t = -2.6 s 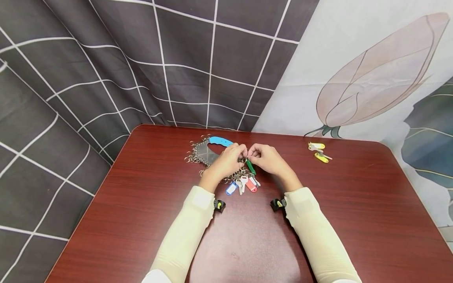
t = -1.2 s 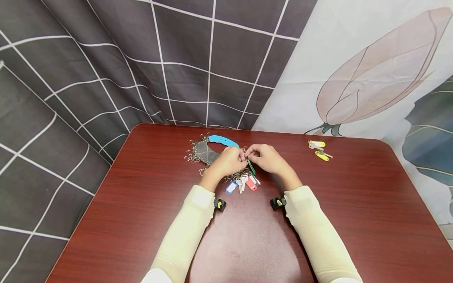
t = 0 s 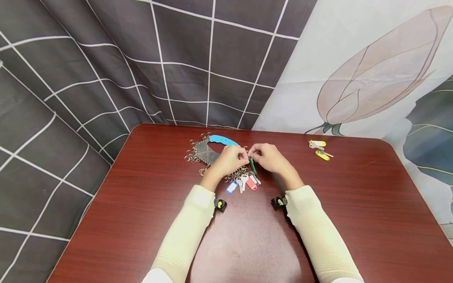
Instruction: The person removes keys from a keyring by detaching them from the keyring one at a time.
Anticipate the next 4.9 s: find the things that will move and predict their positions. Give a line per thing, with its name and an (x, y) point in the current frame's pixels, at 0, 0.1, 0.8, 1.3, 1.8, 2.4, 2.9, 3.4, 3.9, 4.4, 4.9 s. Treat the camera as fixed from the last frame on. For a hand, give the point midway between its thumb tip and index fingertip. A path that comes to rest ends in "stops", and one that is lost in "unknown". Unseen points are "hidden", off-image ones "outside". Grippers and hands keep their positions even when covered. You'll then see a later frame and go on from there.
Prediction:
left hand: (251, 162) (250, 161) (251, 157) (246, 156) stops

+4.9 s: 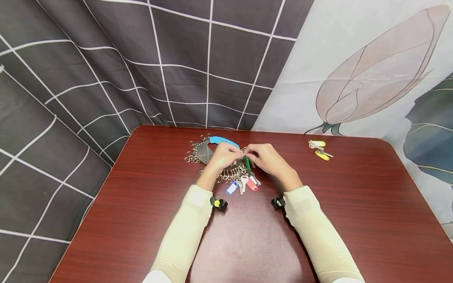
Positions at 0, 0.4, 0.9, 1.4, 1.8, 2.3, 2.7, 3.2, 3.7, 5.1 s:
key with green tag: (248, 164) (247, 164) (249, 164) (248, 163) (247, 164) (248, 162) (248, 163) (250, 164) (257, 151) (319, 150)
right hand: (248, 156) (247, 156) (250, 155) (249, 156) (250, 155) (250, 154) (249, 155) (253, 155) (264, 145) (329, 143)

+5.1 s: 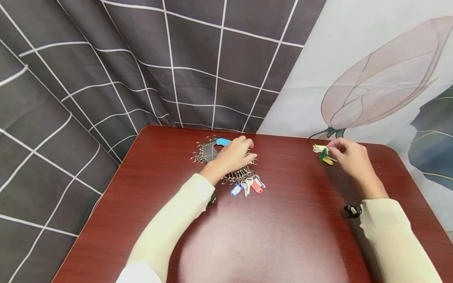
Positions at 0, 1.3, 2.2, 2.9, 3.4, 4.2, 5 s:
key with green tag: (324, 154) hidden (336, 166) stops
key with black tag: (259, 182) (259, 182) (259, 182) (259, 182) (259, 182) (256, 173) (259, 172)
left hand: (257, 152) (234, 173) (239, 169) (246, 169) (250, 166) stops
right hand: (334, 147) (331, 165) (267, 169) (263, 173) (261, 169) (258, 160) (259, 160)

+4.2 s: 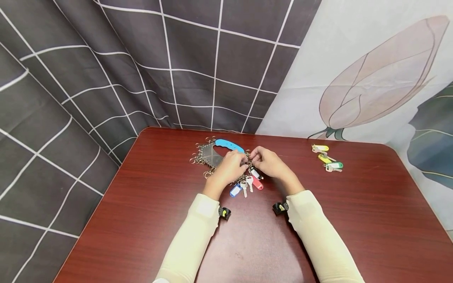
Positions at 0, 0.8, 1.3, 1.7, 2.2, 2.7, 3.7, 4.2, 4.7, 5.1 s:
key with black tag: (255, 174) (258, 172) (259, 172) (259, 170) (261, 174) (264, 179) stops
key with red tag: (255, 183) (255, 183) (255, 183) (255, 183) (255, 183) (255, 183) (253, 179) (251, 174) (249, 175) (251, 170)
right hand: (256, 161) (258, 160) (258, 160) (257, 158) (259, 163) (260, 172) (255, 167) (256, 161) stops

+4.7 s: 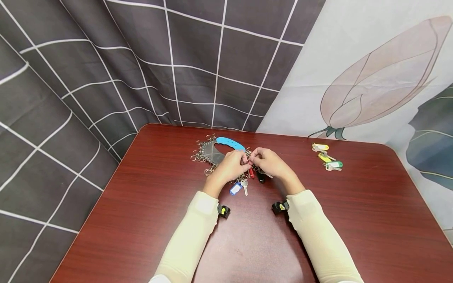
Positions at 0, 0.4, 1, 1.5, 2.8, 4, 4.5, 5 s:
key with red tag: (251, 172) (253, 167) (251, 161) (254, 159) (253, 163) stops

